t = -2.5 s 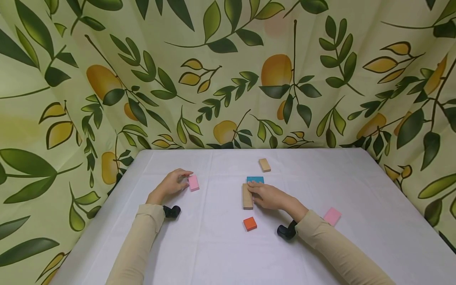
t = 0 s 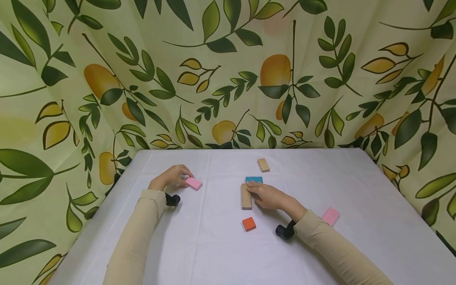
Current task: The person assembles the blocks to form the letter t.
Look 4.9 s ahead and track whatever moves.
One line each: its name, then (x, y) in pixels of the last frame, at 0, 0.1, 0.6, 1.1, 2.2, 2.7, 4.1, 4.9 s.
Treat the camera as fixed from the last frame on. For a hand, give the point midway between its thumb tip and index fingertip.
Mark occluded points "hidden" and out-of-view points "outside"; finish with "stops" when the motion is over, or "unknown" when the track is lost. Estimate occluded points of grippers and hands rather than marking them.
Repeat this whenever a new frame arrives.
pink rectangular block: (194, 183) (194, 183) (194, 182) (194, 181) (196, 182) (199, 181) (203, 180) (206, 180)
left hand: (191, 183) (191, 184) (191, 184) (191, 183) (194, 184) (196, 184) (201, 183) (204, 183)

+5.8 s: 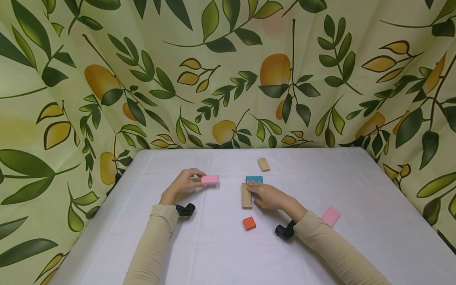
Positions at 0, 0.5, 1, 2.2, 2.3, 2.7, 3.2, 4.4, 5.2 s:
pink rectangular block: (209, 180) (212, 180) (216, 179) (221, 179) (221, 179) (223, 180) (225, 179) (232, 178) (235, 179)
left hand: (207, 182) (210, 182) (214, 182) (219, 182) (219, 182) (221, 182) (223, 181) (230, 181) (234, 181)

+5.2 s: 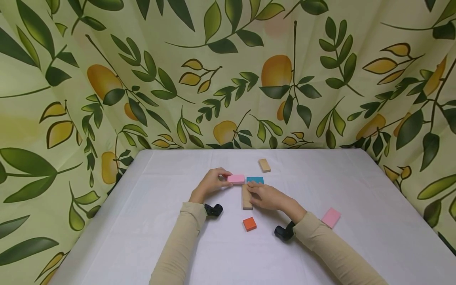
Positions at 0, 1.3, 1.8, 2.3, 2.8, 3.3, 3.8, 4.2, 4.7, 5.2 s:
left hand: (234, 181) (237, 183) (237, 183) (237, 183) (238, 183) (243, 187) (250, 192) stops

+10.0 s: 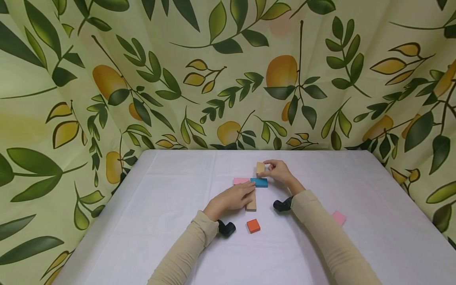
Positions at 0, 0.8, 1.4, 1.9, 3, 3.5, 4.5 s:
plain wooden block: (260, 168) (257, 169) (254, 169) (253, 170) (251, 170) stops
right hand: (264, 170) (261, 170) (258, 170) (257, 170) stops

